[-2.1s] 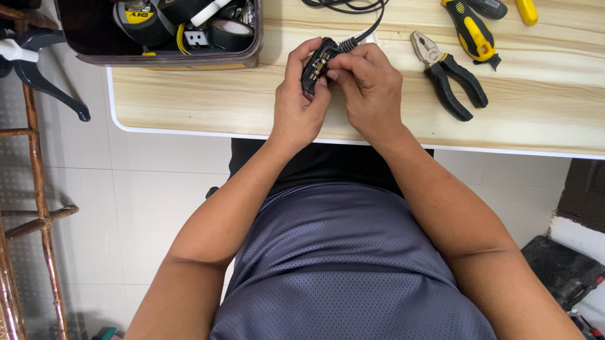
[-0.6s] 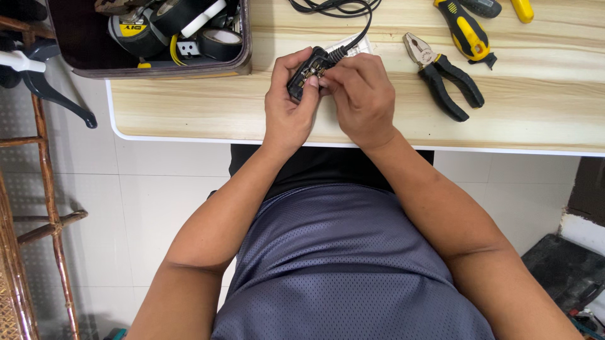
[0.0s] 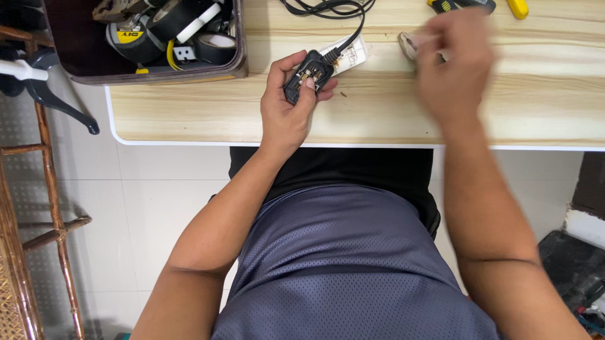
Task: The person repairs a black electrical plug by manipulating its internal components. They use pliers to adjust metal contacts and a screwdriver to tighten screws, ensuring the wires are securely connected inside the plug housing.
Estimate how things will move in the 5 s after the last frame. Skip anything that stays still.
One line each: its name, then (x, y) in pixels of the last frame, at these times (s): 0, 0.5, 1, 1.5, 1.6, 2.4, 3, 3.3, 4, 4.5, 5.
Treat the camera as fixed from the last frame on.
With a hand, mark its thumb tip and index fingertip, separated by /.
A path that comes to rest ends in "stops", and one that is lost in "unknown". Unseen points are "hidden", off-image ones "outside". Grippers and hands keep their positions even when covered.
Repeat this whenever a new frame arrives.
yellow and black screwdriver: (442, 5) (503, 9) (397, 124) (398, 127) (397, 128) (403, 127) (412, 124) (411, 124) (414, 118) (400, 118) (394, 93)
left hand: (311, 79)/(306, 53) (311, 79)/(305, 53) (310, 75)/(304, 48) (312, 74)/(307, 47) (311, 75)/(305, 50) (316, 83)/(308, 57) (320, 88)/(310, 62) (319, 87)/(311, 61) (317, 87)/(310, 59) (314, 83)/(305, 56) (314, 83)/(304, 56)
right hand: (428, 41)/(428, 32) (504, 38)/(509, 17) (426, 129)/(425, 99) (425, 131)/(427, 102) (425, 133)/(423, 104) (418, 146)/(425, 119) (417, 142)/(426, 127) (412, 148)/(422, 129) (414, 152)/(448, 125) (411, 150)/(443, 126) (420, 135)/(450, 103)

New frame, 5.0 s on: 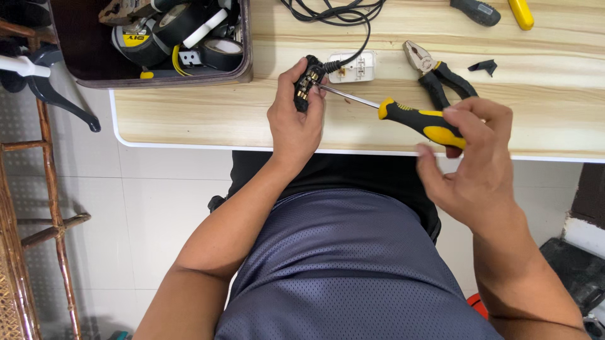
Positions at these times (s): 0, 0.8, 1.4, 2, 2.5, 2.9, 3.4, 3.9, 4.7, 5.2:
right hand: (421, 143)/(451, 113) (415, 148)/(452, 114) (435, 137)/(472, 112) (420, 146)/(460, 120) (422, 139)/(459, 113) (421, 145)/(451, 115) (424, 138)/(455, 108) (430, 136)/(456, 111) (426, 129)/(431, 116) (430, 126)/(450, 111)

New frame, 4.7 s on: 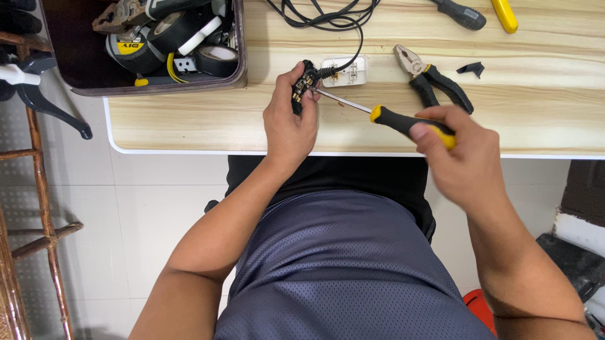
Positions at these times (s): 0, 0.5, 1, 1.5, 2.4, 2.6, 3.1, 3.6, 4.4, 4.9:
yellow and black screwdriver: (389, 118) (388, 112) (385, 120) (385, 120) (448, 92) (449, 88) (430, 61) (436, 36) (435, 29) (437, 28)
left hand: (307, 90)/(303, 65) (309, 91)/(303, 64) (307, 93)/(302, 67) (306, 91)/(300, 65) (301, 96)/(302, 60) (303, 95)/(302, 58) (295, 92)/(304, 56) (303, 95)/(302, 61) (300, 85)/(290, 65) (302, 93)/(291, 66)
right hand: (416, 128)/(420, 116) (420, 125)/(438, 110) (404, 146)/(414, 117) (413, 127)/(411, 127) (462, 125)/(487, 110) (458, 119)/(480, 106) (433, 100)/(448, 78) (443, 77)/(455, 51) (441, 72)/(454, 42) (440, 71)/(459, 41)

